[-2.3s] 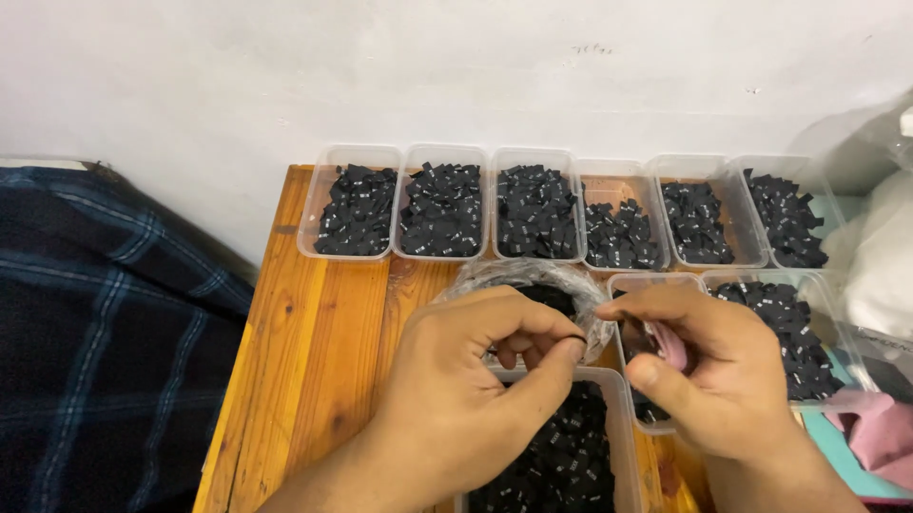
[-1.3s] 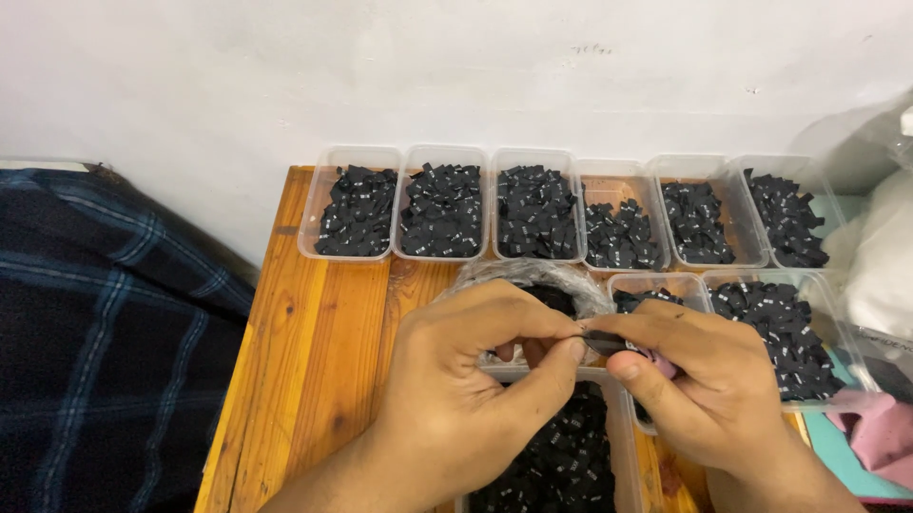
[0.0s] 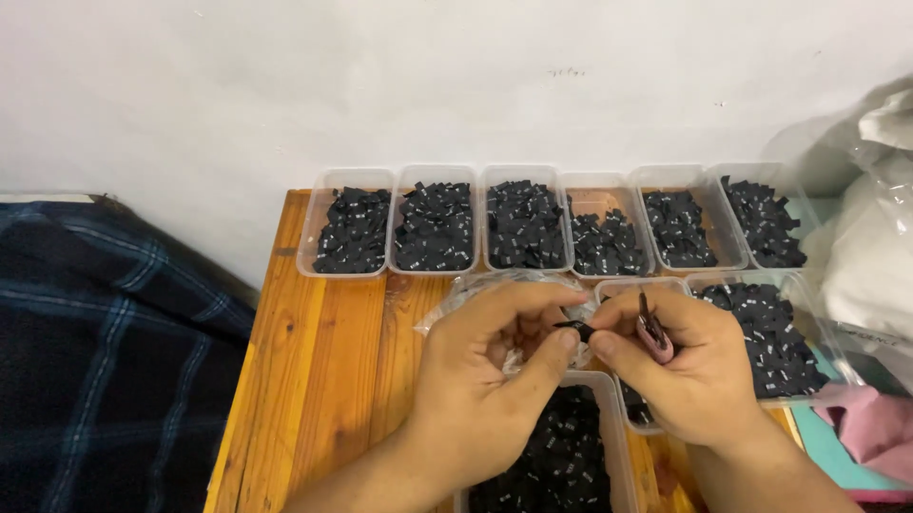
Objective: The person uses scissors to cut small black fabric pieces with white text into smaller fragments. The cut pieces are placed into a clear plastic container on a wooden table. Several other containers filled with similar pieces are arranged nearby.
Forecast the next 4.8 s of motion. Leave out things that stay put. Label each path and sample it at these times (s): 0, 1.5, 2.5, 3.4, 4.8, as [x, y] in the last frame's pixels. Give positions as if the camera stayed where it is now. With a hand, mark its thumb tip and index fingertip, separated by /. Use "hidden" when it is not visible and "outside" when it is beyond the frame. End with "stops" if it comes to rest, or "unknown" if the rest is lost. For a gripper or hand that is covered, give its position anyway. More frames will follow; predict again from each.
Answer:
pink-handled thread snips: [652, 331] [666, 332] [616, 360] [617, 366] [616, 353]
small black fabric label: [576, 329] [593, 344] [574, 350] stops
left hand: [574, 335]/[583, 309] [584, 348]/[589, 348] [568, 351]/[565, 356] [571, 354]/[565, 360] [570, 351]/[570, 354]
right hand: [600, 333]/[599, 325] [610, 339]/[607, 341] [607, 373]/[571, 351] [595, 379]/[575, 364] [602, 365]/[580, 351]

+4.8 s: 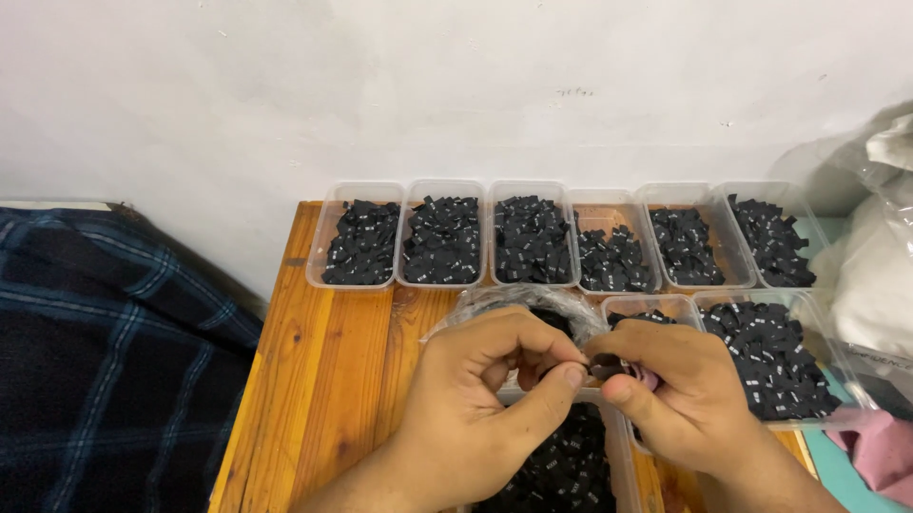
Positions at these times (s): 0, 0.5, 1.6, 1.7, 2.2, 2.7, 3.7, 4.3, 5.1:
pink-handled thread snips: [625, 370] [630, 377] [631, 381] [631, 381] [627, 379] [625, 375] [622, 370] [652, 332] [667, 326]
small black fabric label: [586, 369] [566, 347] [586, 366] [588, 363] [588, 362] [588, 360] [588, 355] [580, 334] [596, 330]
left hand: [579, 368]/[579, 371] [558, 351]/[555, 348] [573, 363]/[571, 363] [576, 365]/[574, 364] [577, 359]/[576, 358] [578, 356]/[578, 359] [578, 354]/[577, 354] [571, 339]/[581, 328] [544, 322]/[567, 323]
right hand: [611, 382]/[588, 368] [609, 384]/[581, 364] [611, 386]/[578, 369] [611, 389]/[578, 371] [609, 386]/[580, 371] [608, 381]/[580, 373] [605, 371]/[584, 379] [636, 347]/[610, 335] [615, 329]/[616, 332]

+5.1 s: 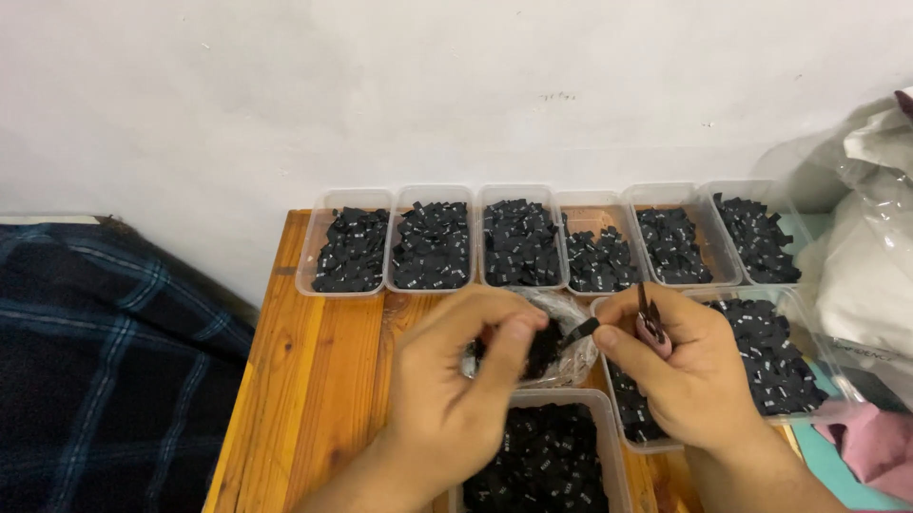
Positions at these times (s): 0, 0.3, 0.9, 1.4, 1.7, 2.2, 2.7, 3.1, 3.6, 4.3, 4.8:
pink-handled thread snips: [651, 325] [660, 307] [639, 319] [766, 289] [762, 289] [759, 295] [761, 307] [681, 298] outside [596, 377] [630, 368]
small black fabric label: [582, 331] [589, 311] [569, 319] [499, 277] [493, 258] hidden hidden hidden hidden hidden hidden
small black fabric label: hidden hidden hidden hidden hidden hidden hidden hidden hidden [526, 424] [532, 395]
left hand: [523, 324]/[547, 325] [479, 315]/[530, 354] [560, 335]/[557, 327] [522, 275]/[518, 269] [505, 256]/[500, 246] [513, 353]/[516, 354] [475, 453]/[495, 447] [469, 449]/[491, 449] [497, 455]/[495, 461] [526, 435]/[529, 426] [530, 400]/[532, 396]
right hand: [600, 329]/[601, 332] [609, 311]/[611, 318] [587, 317]/[587, 324] [689, 290]/[682, 272] [688, 292]/[681, 278] [693, 292]/[685, 281] [709, 293]/[695, 284] [647, 293]/[608, 290] outside/[509, 484] [553, 404]/[549, 387] [593, 382]/[618, 383]

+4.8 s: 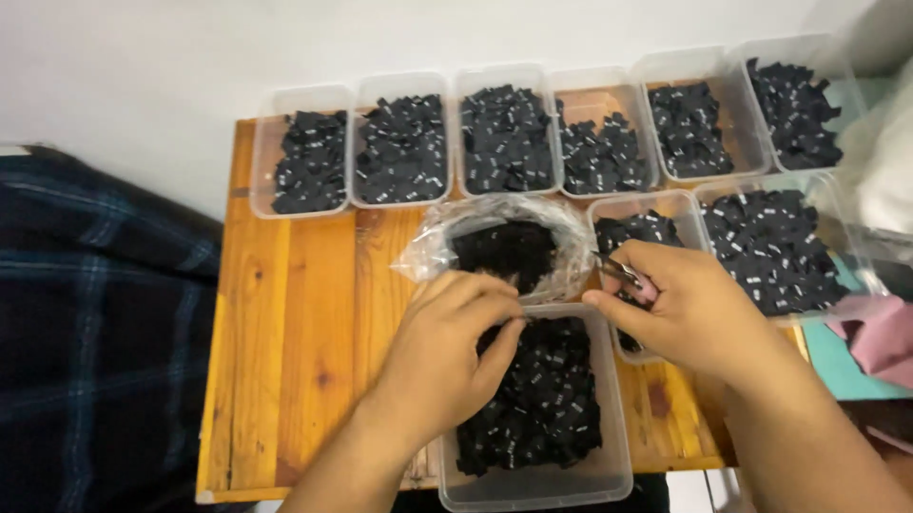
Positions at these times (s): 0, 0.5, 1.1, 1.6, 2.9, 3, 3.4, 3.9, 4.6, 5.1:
pink-handled thread snips: [635, 281] [677, 325] [552, 393] [545, 424] stops
small black fabric label: [521, 316] [487, 327] [422, 332] [423, 331] [427, 330] [427, 330] [428, 330] [429, 332] stops
large clear plastic container of black labels: [532, 403] [498, 401] [434, 413] [437, 421] stops
left hand: [518, 321]/[521, 316] [485, 333]/[486, 329] [422, 336]/[419, 340] [424, 338]/[422, 337] [428, 337]/[427, 334] [428, 338]/[427, 335] [429, 337]/[427, 336] [430, 339]/[429, 337] stops
right hand: [592, 294]/[620, 294] [608, 340]/[578, 303] [516, 411]/[541, 344] [517, 340]/[547, 303] [524, 319]/[543, 342] [518, 317]/[543, 350] [526, 347]/[565, 296] [542, 364]/[590, 310] [535, 366]/[575, 306] [561, 381]/[583, 312]

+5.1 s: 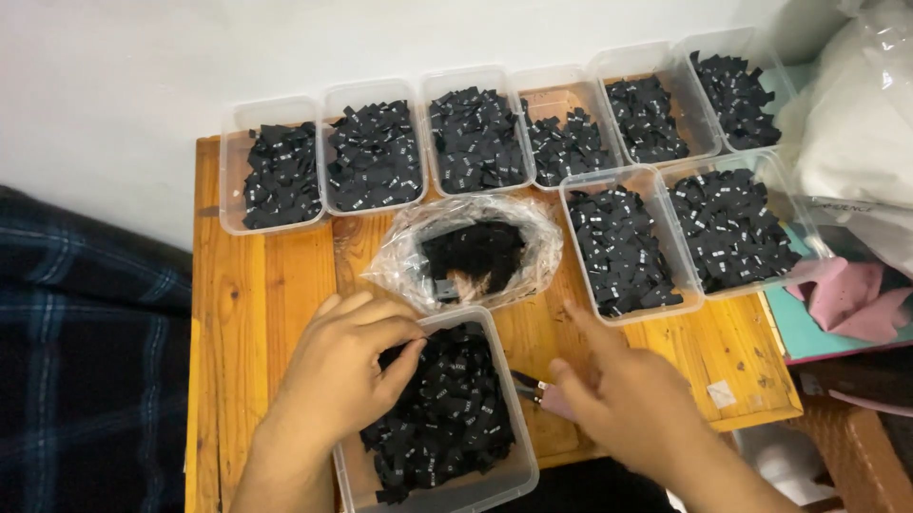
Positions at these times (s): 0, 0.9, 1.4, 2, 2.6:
pink-handled thread snips: [556, 400] [556, 400] [556, 400] [650, 418] [729, 364]
small black fabric label: [424, 338] [439, 344] [445, 341] [475, 315] [419, 277]
large clear plastic container of black labels: [435, 416] [435, 416] [435, 416] [508, 421] [503, 408]
left hand: [423, 343]/[425, 343] [438, 349]/[435, 351] [447, 345]/[445, 349] [473, 327]/[475, 325] [420, 285]/[422, 286]
right hand: [552, 369]/[565, 301] [500, 258]/[510, 256] [564, 377]/[551, 339] [634, 429]/[623, 368] [657, 360]/[647, 325]

